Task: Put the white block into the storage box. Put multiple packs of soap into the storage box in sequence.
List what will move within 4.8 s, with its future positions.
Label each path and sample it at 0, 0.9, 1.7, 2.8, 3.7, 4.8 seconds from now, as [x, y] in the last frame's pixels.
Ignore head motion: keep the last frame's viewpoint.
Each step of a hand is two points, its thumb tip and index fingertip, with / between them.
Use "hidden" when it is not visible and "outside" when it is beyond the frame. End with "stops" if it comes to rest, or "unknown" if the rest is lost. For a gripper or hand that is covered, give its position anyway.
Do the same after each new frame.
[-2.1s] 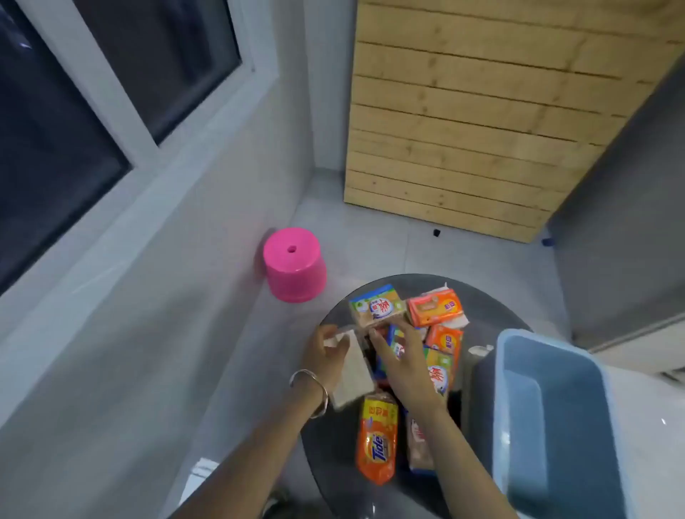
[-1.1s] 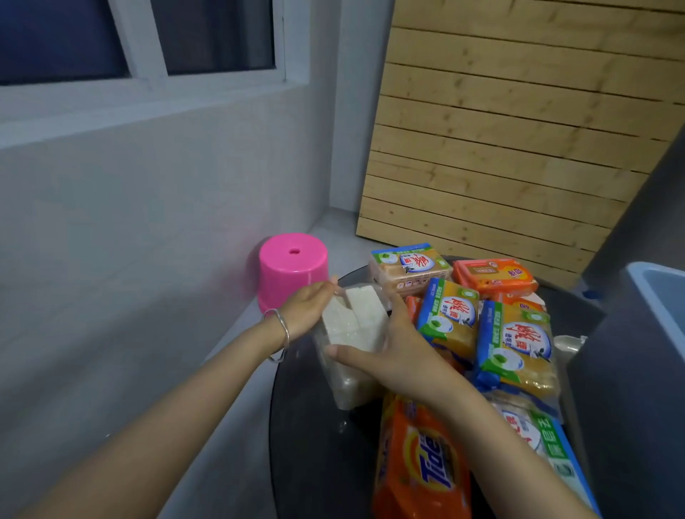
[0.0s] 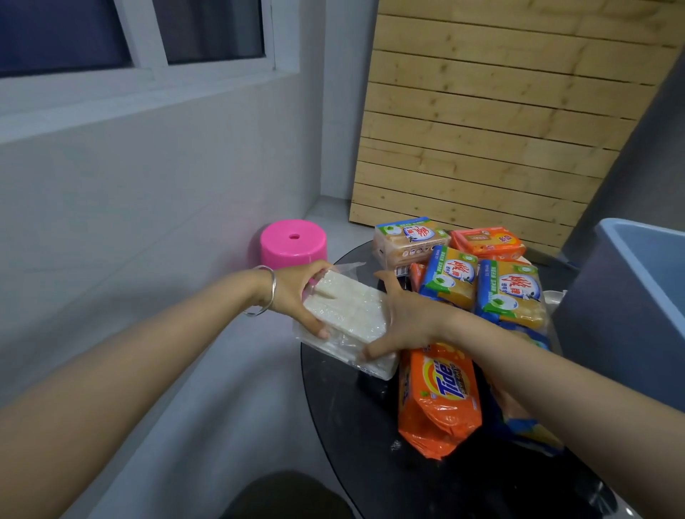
white block in clear wrap: [348, 318] [669, 210] outside [639, 331] outside outside
orange Tide soap pack: [439, 396] [439, 396] [439, 396] [439, 396] [439, 396] [524, 326]
left hand: [328, 337]/[335, 279] [632, 243]/[572, 137] outside/[612, 209] [655, 267]/[633, 268] [451, 328]/[416, 300] [475, 269]/[479, 221]
right hand: [358, 356]/[372, 271] outside outside [643, 296]/[611, 351] [526, 315]/[524, 278] [505, 294]/[514, 226]

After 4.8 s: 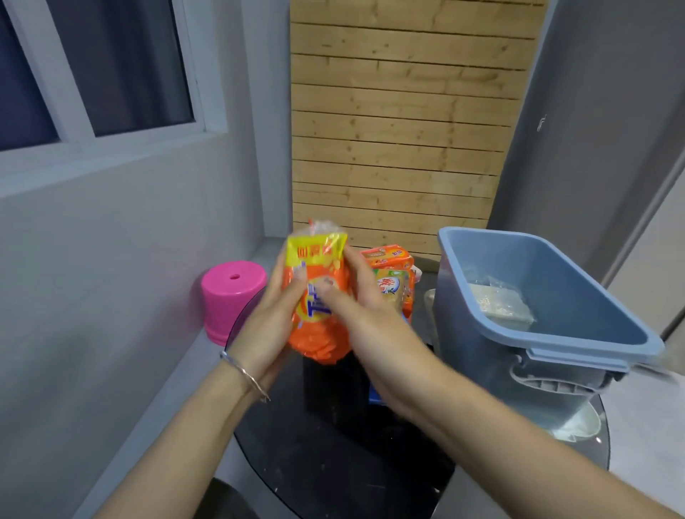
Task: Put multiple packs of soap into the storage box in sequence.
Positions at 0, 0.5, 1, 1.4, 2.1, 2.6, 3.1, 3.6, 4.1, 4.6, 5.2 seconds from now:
orange Tide soap pack: [318, 294] [532, 252] [487, 321] stops
thick tan soap pack with blue edge: [320, 265] [320, 265] [320, 265] [320, 265] [320, 265] [312, 251] [435, 198] [543, 283] [523, 334] [529, 335] [529, 335]
left hand: [313, 268]/[316, 237] [477, 216]/[467, 202] [464, 273]/[457, 248] [463, 261]/[438, 238] [313, 267]/[280, 256] [316, 260]/[293, 246] [448, 213]/[399, 188] [491, 241]/[455, 227] [495, 265]/[446, 246] [423, 249]/[400, 234] [366, 292]/[369, 303]
right hand: [312, 278]/[331, 237] [512, 208]/[497, 230] [467, 309]/[469, 330] [479, 297]/[478, 311] [334, 234]/[344, 249] [324, 234]/[329, 249] [442, 169]/[435, 197] [531, 259]/[522, 266] [505, 327]/[497, 333] [492, 276]/[478, 270] [379, 279]/[393, 294]

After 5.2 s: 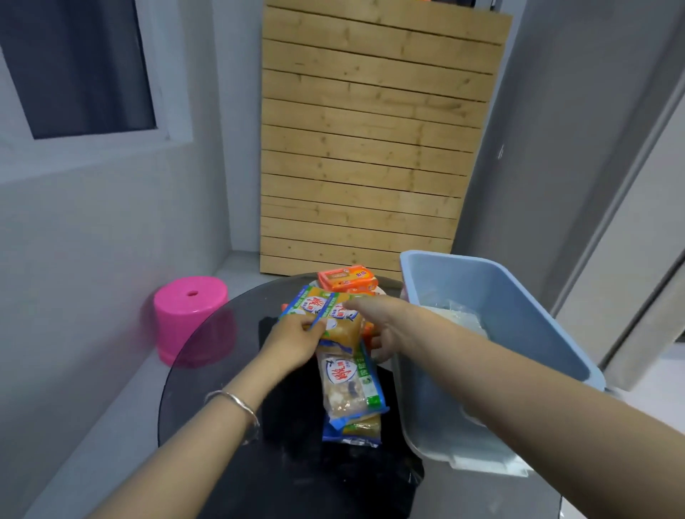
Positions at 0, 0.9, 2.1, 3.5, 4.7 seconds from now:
yellow soap pack with blue-green edge: [342, 321] [373, 258] [429, 309] [436, 303] [436, 303]
pale soap pack with blue-green edge: [351, 385] [344, 325] [381, 260] [466, 307] [474, 313]
left hand: [325, 318]/[328, 329] [336, 290]/[329, 271] [354, 210]/[351, 182] [415, 280]/[424, 268] [326, 323]/[310, 321]
right hand: [337, 305]/[353, 319] [375, 257]/[375, 267] [433, 308]/[436, 311] [466, 342]/[441, 275] [331, 273]/[343, 266]

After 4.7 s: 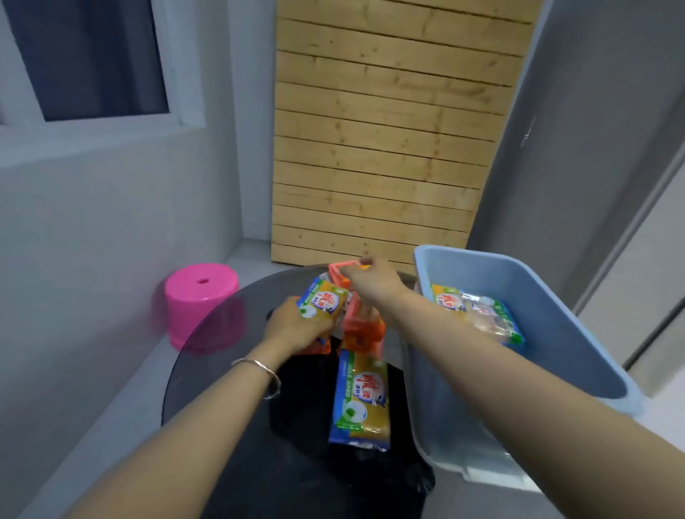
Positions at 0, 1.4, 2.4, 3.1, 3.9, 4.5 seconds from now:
yellow soap pack with blue-green edge: [322, 302] [310, 270] [460, 273] [545, 344] [527, 363] [522, 361]
yellow soap pack with blue-green edge: [363, 399] [376, 299] [472, 354] stops
orange soap pack: [316, 345] [316, 345] [316, 345] [316, 345] [316, 345] [311, 328]
left hand: [335, 320]/[318, 317] [330, 257]/[341, 275] [459, 255]/[463, 274] [484, 290]/[473, 328] [475, 297]/[477, 314] [310, 318]/[308, 313]
right hand: [342, 268]/[354, 261] [364, 285]/[391, 251] [503, 243]/[485, 261] [532, 305]/[516, 308] [499, 334]/[488, 321] [334, 285]/[347, 280]

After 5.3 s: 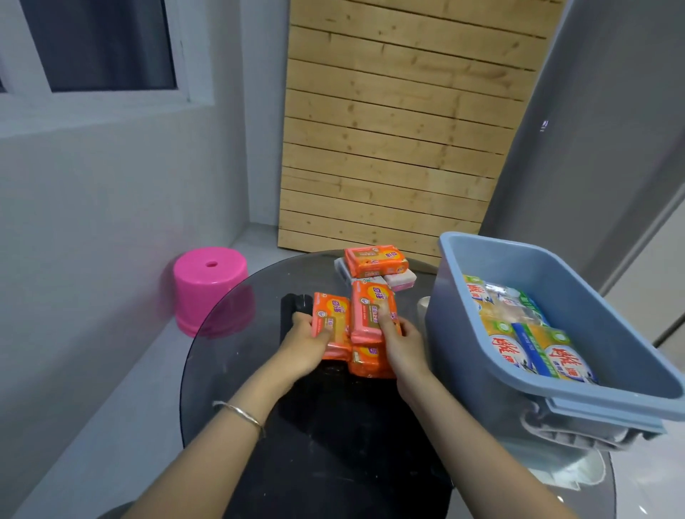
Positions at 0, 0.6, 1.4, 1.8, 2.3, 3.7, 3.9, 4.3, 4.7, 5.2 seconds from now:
orange soap pack: [332, 324] [325, 353] [327, 308] [440, 252] [446, 240] [474, 280] [483, 286] [478, 280] stops
orange soap pack: [372, 310] [369, 332] [370, 299] [509, 240] [468, 284] [511, 289] [530, 295] stops
orange soap pack: [371, 362] [371, 362] [371, 362] [371, 362] [371, 362] [371, 362] [371, 362] [371, 362] [372, 364] [436, 267]
left hand: [327, 323]/[317, 319] [332, 349]/[317, 343] [337, 307]/[316, 278] [436, 246]/[416, 223] [445, 235]/[427, 214] [492, 263]/[479, 278] [491, 258]/[487, 249] [365, 329]/[347, 315] [362, 365]/[356, 342] [431, 265]/[420, 211]
right hand: [379, 306]/[379, 311] [349, 334]/[370, 337] [360, 302]/[367, 302] [517, 237]/[504, 243] [480, 278]/[479, 285] [493, 301]/[496, 266] [510, 286]/[508, 250] [414, 322]/[395, 292] [369, 375]/[377, 354] [465, 255]/[477, 202]

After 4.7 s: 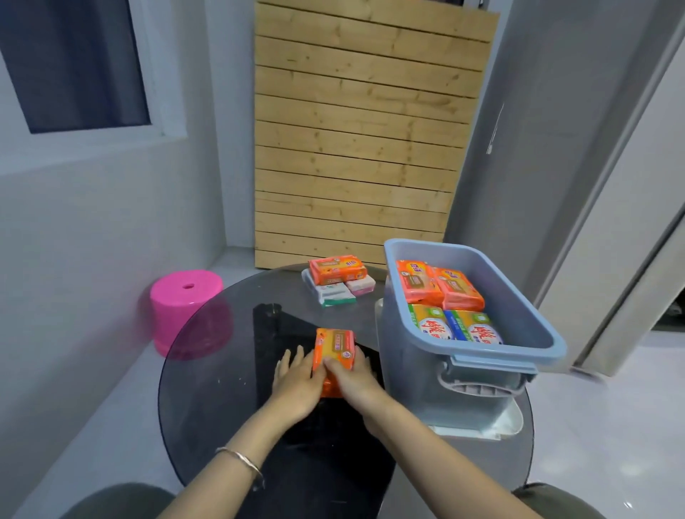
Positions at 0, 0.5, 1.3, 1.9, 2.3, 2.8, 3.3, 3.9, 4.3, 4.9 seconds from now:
orange soap pack: [334, 358] [359, 259] [432, 314] stops
orange soap pack: [337, 269] [337, 269] [337, 269] [337, 269] [329, 268] [319, 282] [306, 329] [339, 253] [486, 257] [486, 326]
white and green soap pack: [331, 291] [331, 291] [331, 291] [331, 291] [331, 291] [314, 308] [297, 360] [298, 337] stops
white and pink soap pack: [361, 285] [361, 285] [361, 285] [361, 285] [348, 289] [329, 296] [307, 304] [328, 319] stops
left hand: [322, 357]/[318, 339] [350, 258]/[340, 218] [410, 293]/[407, 269] [292, 291]/[292, 280] [275, 300]/[281, 291] [292, 298]/[283, 287] [305, 345]/[285, 316] [349, 286]/[307, 252] [399, 273]/[420, 264] [391, 281]/[411, 272]
right hand: [326, 362]/[335, 346] [377, 250]/[389, 210] [434, 300]/[431, 287] [291, 269]/[316, 252] [324, 247]/[359, 247] [316, 264]/[337, 272] [308, 318]/[326, 318] [359, 236]/[365, 229] [494, 231]/[485, 224] [467, 305]/[452, 298]

